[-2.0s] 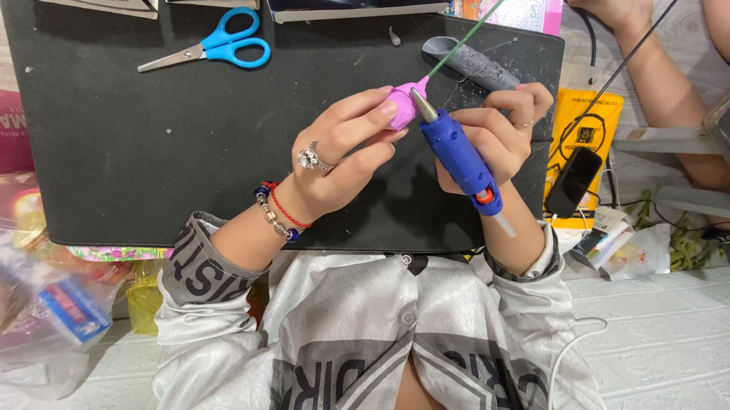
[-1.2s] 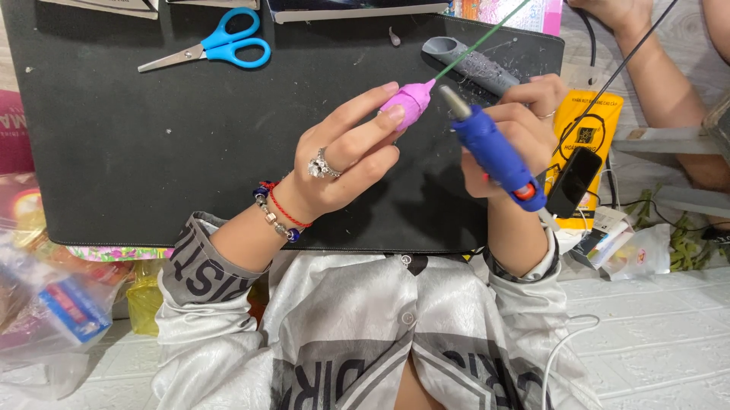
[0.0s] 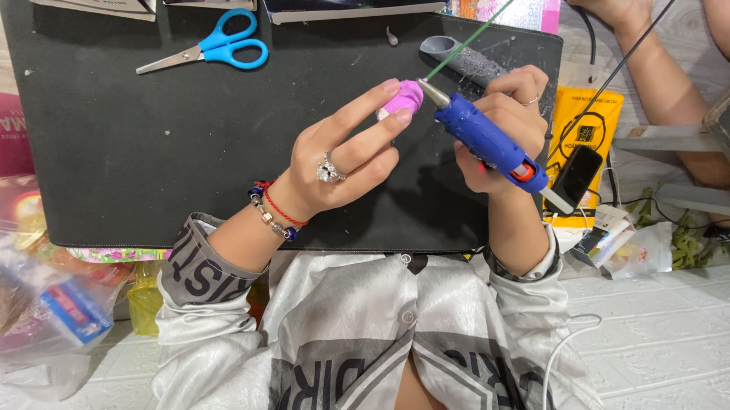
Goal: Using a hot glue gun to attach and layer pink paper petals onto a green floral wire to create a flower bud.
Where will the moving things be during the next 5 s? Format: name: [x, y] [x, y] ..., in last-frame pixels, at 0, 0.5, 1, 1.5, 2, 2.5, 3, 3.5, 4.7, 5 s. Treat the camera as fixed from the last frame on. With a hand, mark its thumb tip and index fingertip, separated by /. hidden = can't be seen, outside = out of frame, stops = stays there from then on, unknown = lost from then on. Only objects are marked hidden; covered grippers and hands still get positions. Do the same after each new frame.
pink paper flower bud on green wire: [406, 98] [401, 97] [398, 92] [397, 94] [395, 90] [394, 91] [394, 90] [396, 92] [409, 113] [412, 116]
blue hot glue gun: [488, 140] [488, 143] [490, 146] [490, 145] [492, 144] [489, 143] [490, 144] [508, 143] [496, 151] [499, 152]
left hand: [393, 130]/[392, 149] [397, 135]/[389, 151] [397, 137]/[394, 153] [396, 133]/[388, 152] [394, 131]/[394, 145] [389, 128]/[390, 148] [388, 128]/[384, 151] [382, 123]/[381, 154] [393, 146]/[390, 169] [397, 146]/[391, 172]
right hand: [454, 138]/[456, 129] [455, 139]/[456, 130] [454, 142]/[459, 136] [457, 148]/[462, 139] [464, 152]/[469, 143] [466, 149]/[472, 147] [467, 148]/[473, 145] [475, 147]/[481, 136] [464, 148]/[472, 148] [472, 140]/[473, 148]

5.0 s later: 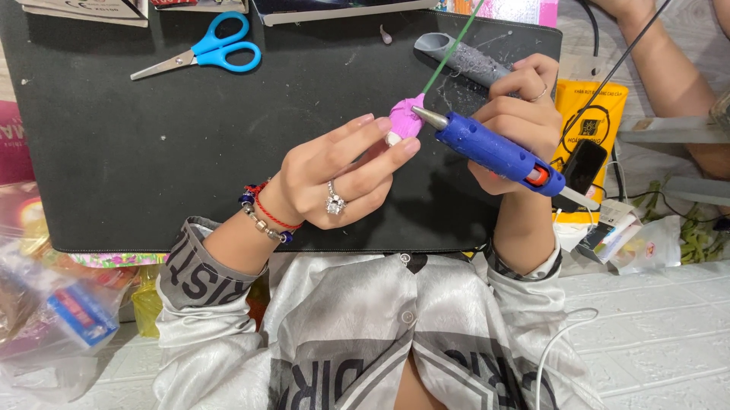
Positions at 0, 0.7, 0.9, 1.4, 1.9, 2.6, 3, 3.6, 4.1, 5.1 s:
pink paper flower bud on green wire: [406, 117] [415, 140] [416, 142] [411, 132] [403, 121] [399, 115] [409, 124] [409, 125] [412, 129] [412, 130]
blue hot glue gun: [497, 151] [512, 161] [513, 161] [501, 157] [496, 155] [511, 156] [503, 157] [509, 159] stops
left hand: [392, 148]/[387, 175] [396, 166]/[401, 189] [396, 164]/[400, 191] [393, 156]/[391, 183] [390, 158]/[389, 175] [386, 156]/[388, 170] [388, 146]/[392, 176] [386, 146]/[393, 176] [391, 150]/[398, 180] [396, 154]/[400, 179]
right hand: [469, 139]/[471, 148] [480, 160]/[474, 159] [479, 163]/[478, 159] [465, 152]/[470, 150] [461, 149]/[464, 147] [471, 150]/[479, 147] [464, 144]/[466, 150] [476, 148]/[475, 151] stops

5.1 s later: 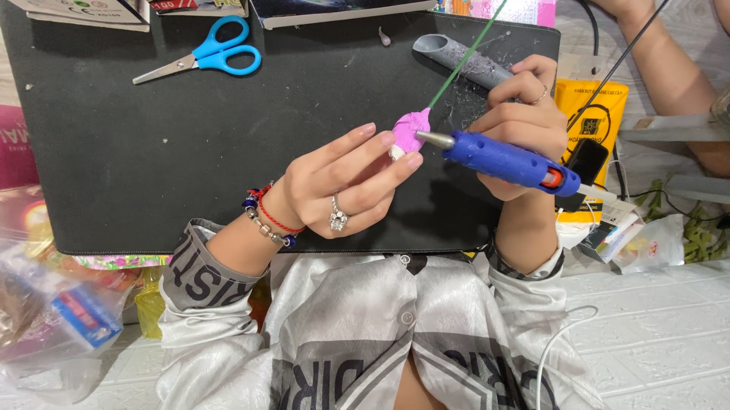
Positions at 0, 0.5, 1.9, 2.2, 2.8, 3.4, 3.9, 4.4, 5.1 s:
pink paper flower bud on green wire: [411, 130] [413, 132] [404, 131] [407, 133] [405, 131] [398, 130] [388, 126] [387, 130] [373, 87]
blue hot glue gun: [509, 162] [513, 156] [504, 161] [527, 152] [532, 155] [494, 159] [491, 167] [480, 173] [449, 145]
left hand: [394, 154]/[399, 179] [396, 155]/[400, 181] [390, 159]/[392, 180] [387, 153]/[396, 180] [379, 145]/[397, 175] [392, 150]/[385, 173] [385, 148]/[379, 171] [385, 148]/[369, 173] [363, 106]/[339, 120]
right hand: [475, 150]/[472, 156] [476, 155]/[475, 152] [466, 158]/[467, 158] [479, 159]/[484, 153] [483, 170]/[479, 166] [454, 158]/[457, 152] [456, 157]/[456, 160] [440, 158]/[449, 161] [429, 135]/[435, 131]

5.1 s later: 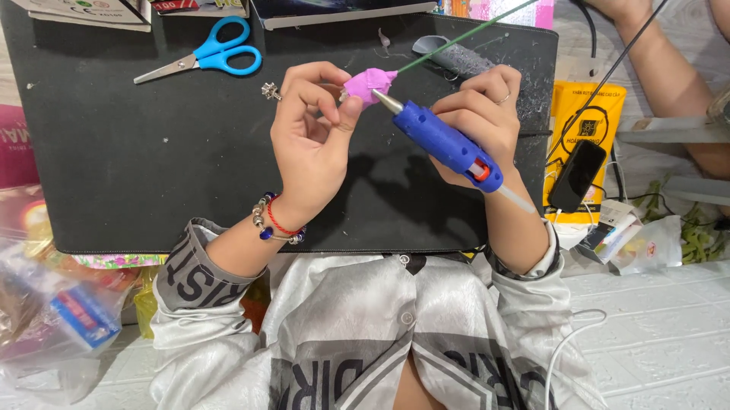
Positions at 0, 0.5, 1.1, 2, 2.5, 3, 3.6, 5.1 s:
pink paper flower bud on green wire: [370, 85] [374, 88] [374, 91] [376, 93] [380, 98] [377, 96] [374, 96] [381, 104]
blue hot glue gun: [446, 143] [460, 144] [466, 143] [481, 145] [470, 145] stops
left hand: [360, 105]/[336, 119] [353, 99]/[332, 105] [357, 107]/[333, 115] [355, 103]/[334, 108] [358, 108]/[337, 113] [357, 108]/[336, 112] [357, 111]/[333, 119] [361, 114]/[341, 118]
right hand: [426, 133]/[431, 130] [437, 145]/[440, 128] [442, 141]/[448, 138] [458, 138]/[456, 129] [448, 146]/[450, 138] [451, 142]/[455, 139] [451, 144]/[464, 146] [449, 151]/[457, 145]

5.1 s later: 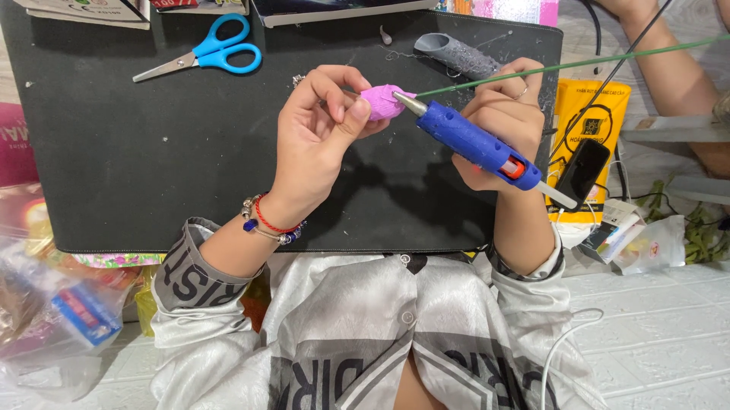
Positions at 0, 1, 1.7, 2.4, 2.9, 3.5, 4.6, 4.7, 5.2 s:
pink paper flower bud on green wire: [384, 101] [369, 90] [363, 92] [363, 94] [362, 89] [371, 103] [373, 97] stops
blue hot glue gun: [477, 143] [460, 137] [434, 146] [432, 149] [452, 149] [442, 153] [453, 152] stops
left hand: [364, 111]/[343, 115] [357, 109]/[333, 116] [353, 111]/[333, 118] [365, 113]/[339, 133] [357, 109]/[334, 126] [367, 124]/[345, 140] [357, 114]/[332, 122] [356, 113]/[330, 120] [347, 108]/[325, 112]
right hand: [453, 148]/[462, 143] [442, 137]/[448, 137] [419, 138]/[428, 138] [413, 139]/[426, 139] [429, 139]/[440, 139] [425, 139]/[432, 139] [433, 134]/[440, 139] [437, 138]/[446, 132] [439, 144]/[441, 138]

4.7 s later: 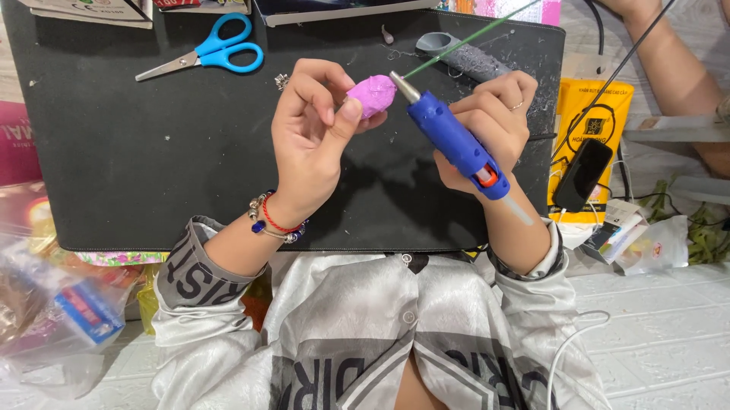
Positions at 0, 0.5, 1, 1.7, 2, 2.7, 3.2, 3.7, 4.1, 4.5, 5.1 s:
pink paper flower bud on green wire: [372, 95] [369, 92] [369, 85] [366, 81] [368, 86] [375, 95] [377, 100] [376, 99] [375, 99] [377, 98] [378, 105]
blue hot glue gun: [456, 143] [455, 149] [457, 152] [460, 153] [466, 148] [469, 148] [465, 153] [458, 154] [456, 156] [456, 162] [459, 156]
left hand: [355, 110]/[330, 118] [347, 105]/[325, 110] [344, 95]/[323, 100] [339, 89]/[318, 95] [343, 93]/[323, 98] [353, 107]/[327, 108] [362, 117]/[332, 124] [358, 115]/[332, 119] [356, 115]/[330, 119] [358, 115]/[332, 119] [363, 121]/[338, 128]
right hand: [437, 136]/[446, 130] [439, 142]/[441, 136] [438, 138]/[441, 137] [439, 142]/[444, 142] [441, 138]/[448, 134] [446, 139]/[448, 133] [441, 142]/[448, 142] [438, 138]/[445, 141] [440, 136]/[443, 145] [432, 143]/[437, 149] [435, 146]/[444, 146]

